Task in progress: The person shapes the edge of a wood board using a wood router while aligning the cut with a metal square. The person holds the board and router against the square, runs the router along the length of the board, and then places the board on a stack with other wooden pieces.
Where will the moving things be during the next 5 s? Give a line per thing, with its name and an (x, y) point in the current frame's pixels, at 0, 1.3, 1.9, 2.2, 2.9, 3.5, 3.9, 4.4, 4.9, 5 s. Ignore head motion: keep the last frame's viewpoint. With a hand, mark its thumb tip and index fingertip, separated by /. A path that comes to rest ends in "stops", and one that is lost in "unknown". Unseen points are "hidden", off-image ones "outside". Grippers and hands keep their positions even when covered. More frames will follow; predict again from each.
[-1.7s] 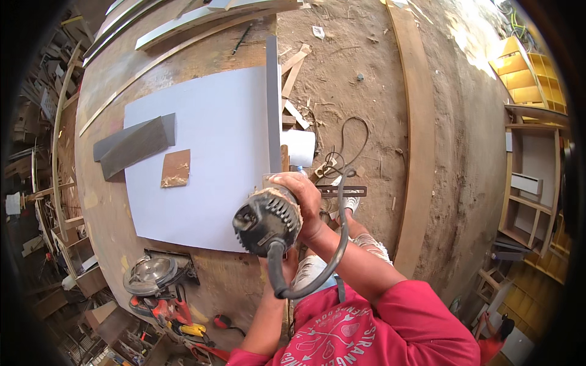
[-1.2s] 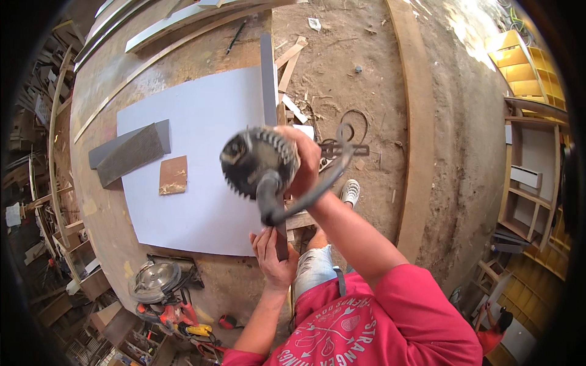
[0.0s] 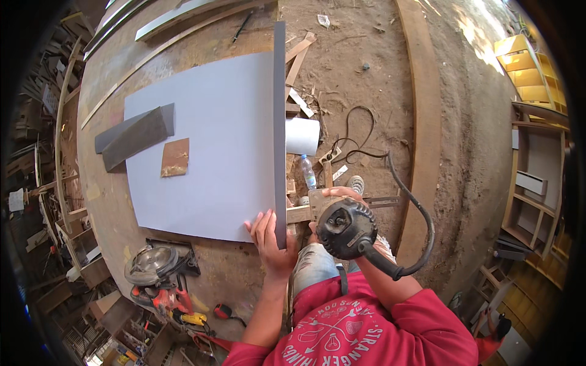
corded handheld wood router: (344, 224) (270, 220) (255, 95) (258, 41) outside (428, 73) (440, 91) (428, 148) (345, 237) (337, 238)
narrow wood board with gray laminate edge: (279, 133) (280, 132) (281, 154) (280, 134) (273, 130) (267, 89) (285, 79) (233, 196) (218, 211) (217, 211)
left hand: (287, 232)/(273, 215) (296, 221)/(277, 205) (289, 236)/(276, 227) (288, 235)/(276, 226) (288, 237)/(272, 229) (276, 104)/(255, 99) (273, 93)/(273, 88) (241, 203)/(236, 187) (274, 206)/(266, 190) (277, 204)/(270, 189)
right hand: (319, 222)/(332, 192) (269, 198)/(279, 174) (244, 120)/(271, 80) (248, 71)/(271, 37) (253, 1)/outside (402, 81)/(409, 67) (417, 101)/(422, 93) (397, 165)/(408, 137) (316, 238)/(329, 202) (311, 235)/(320, 202)

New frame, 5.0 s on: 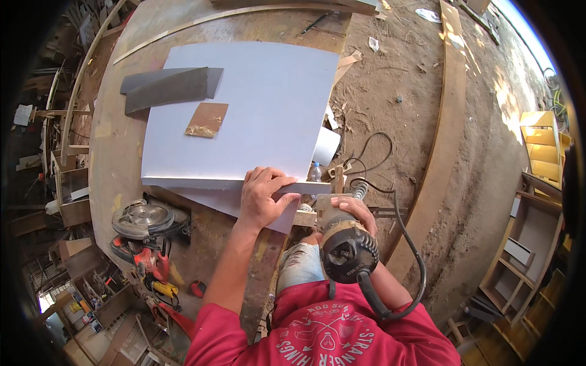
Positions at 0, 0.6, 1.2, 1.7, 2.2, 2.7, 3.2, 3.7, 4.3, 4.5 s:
corded handheld wood router: (346, 242) (338, 220) (375, 191) (339, 232) (342, 181) (469, 185) (494, 163) (469, 136) (460, 185) (424, 193)
narrow wood board with gray laminate edge: (235, 185) (229, 185) (233, 185) (234, 186) (233, 185) (259, 172) (459, 62) (56, 205) (121, 144) (74, 164)
left hand: (295, 197)/(294, 180) (294, 196)/(296, 183) (295, 196)/(293, 182) (292, 195)/(293, 183) (294, 194)/(292, 181) (307, 162)/(300, 149) unknown
right hand: (321, 234)/(342, 204) (315, 215)/(338, 183) (335, 191)/(368, 160) (314, 223)/(337, 194) (320, 175)/(328, 151) (412, 180)/(433, 164) (469, 165)/(458, 158) (420, 152)/(431, 134) (409, 190)/(419, 171) (370, 201)/(379, 177)

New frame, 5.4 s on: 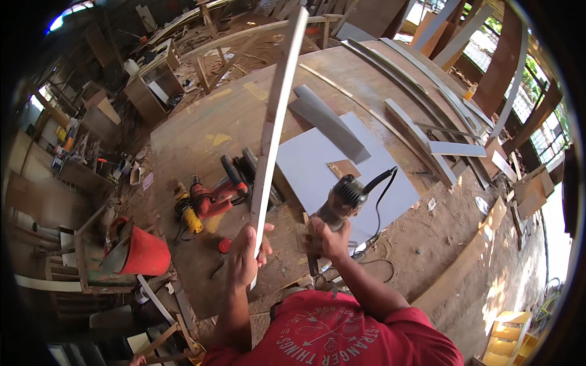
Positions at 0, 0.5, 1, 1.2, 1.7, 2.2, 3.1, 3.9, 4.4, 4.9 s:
corded handheld wood router: (341, 201) (299, 213) (297, 213) (294, 218) stops
narrow wood board with gray laminate edge: (271, 146) (274, 155) (291, 188) (303, 193) (423, 235) (484, 267) (472, 170) (453, 175) (461, 159) (430, 154)
left hand: (251, 228)/(270, 227) (235, 256)/(234, 253) (244, 263)/(227, 253) (257, 264)/(243, 253) (377, 264)/(377, 252) (456, 276)/(458, 266) (481, 170)/(477, 168) (447, 158)/(435, 155) (472, 151)/(466, 146) (453, 164)/(448, 164)
right hand: (317, 219)/(320, 216) (286, 211)/(285, 214) (284, 213)/(280, 218) (290, 223)/(288, 232) (421, 235)/(414, 231) (518, 264)/(513, 258) (484, 208)/(485, 209) (490, 184)/(481, 184) (488, 187)/(485, 184) (469, 181)/(464, 177)

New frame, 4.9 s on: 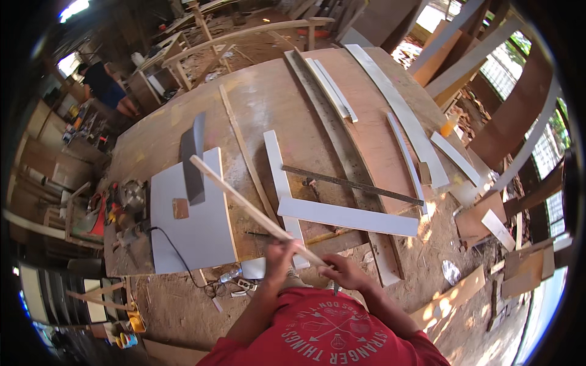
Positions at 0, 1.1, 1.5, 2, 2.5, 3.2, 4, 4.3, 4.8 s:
narrow wood board with gray laminate edge: (258, 217) (210, 207) (215, 196) (207, 209) stops
flat white laminated plank: (348, 218) (297, 214) (305, 219) (295, 224) stops
left hand: (291, 240)/(290, 237) (211, 249)/(203, 245) (234, 235)/(226, 227) (428, 257)/(423, 257) (475, 219)/(468, 219) (483, 150)/(479, 151) (426, 62)/(423, 64) (403, 50)/(401, 53) (369, 46)/(368, 48)
right hand: (323, 271)/(327, 260) (301, 237)/(314, 224) (330, 249)/(340, 231) (451, 275)/(450, 269) (483, 241)/(481, 238) (508, 129)/(504, 125) (480, 23)/(479, 23) (451, 5)/(449, 5) outside

